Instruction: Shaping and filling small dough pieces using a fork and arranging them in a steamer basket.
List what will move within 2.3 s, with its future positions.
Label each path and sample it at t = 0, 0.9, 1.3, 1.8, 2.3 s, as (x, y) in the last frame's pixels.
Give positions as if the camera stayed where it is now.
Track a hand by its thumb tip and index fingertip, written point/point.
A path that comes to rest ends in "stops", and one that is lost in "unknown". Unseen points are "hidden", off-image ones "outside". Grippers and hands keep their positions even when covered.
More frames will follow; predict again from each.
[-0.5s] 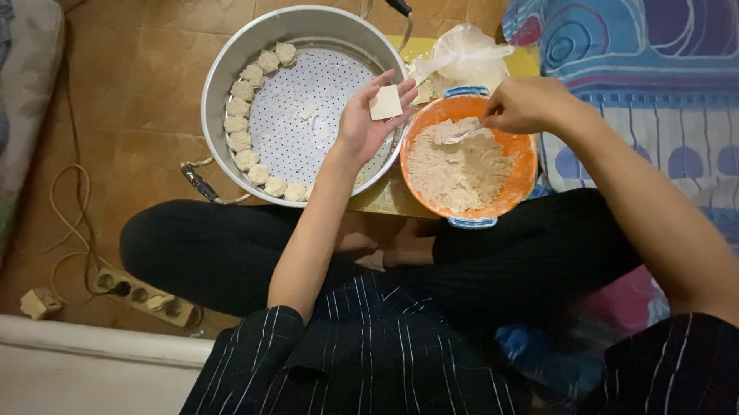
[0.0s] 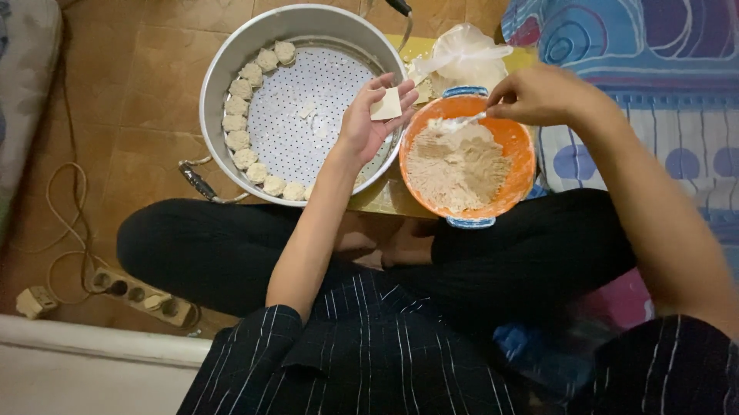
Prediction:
metal fork: (471, 119) (433, 90) (432, 85) (422, 77) (420, 81)
pale square dough piece: (386, 104) (387, 95) (386, 91) (370, 86) (374, 85)
left hand: (380, 94)/(390, 76) (392, 89)/(400, 60) (390, 84)/(396, 51) (372, 78)/(367, 42) (370, 81)/(375, 41)
right hand: (495, 117)/(498, 108) (461, 102)/(444, 91) (466, 92)/(453, 80) (463, 87)/(444, 74) (458, 86)/(442, 80)

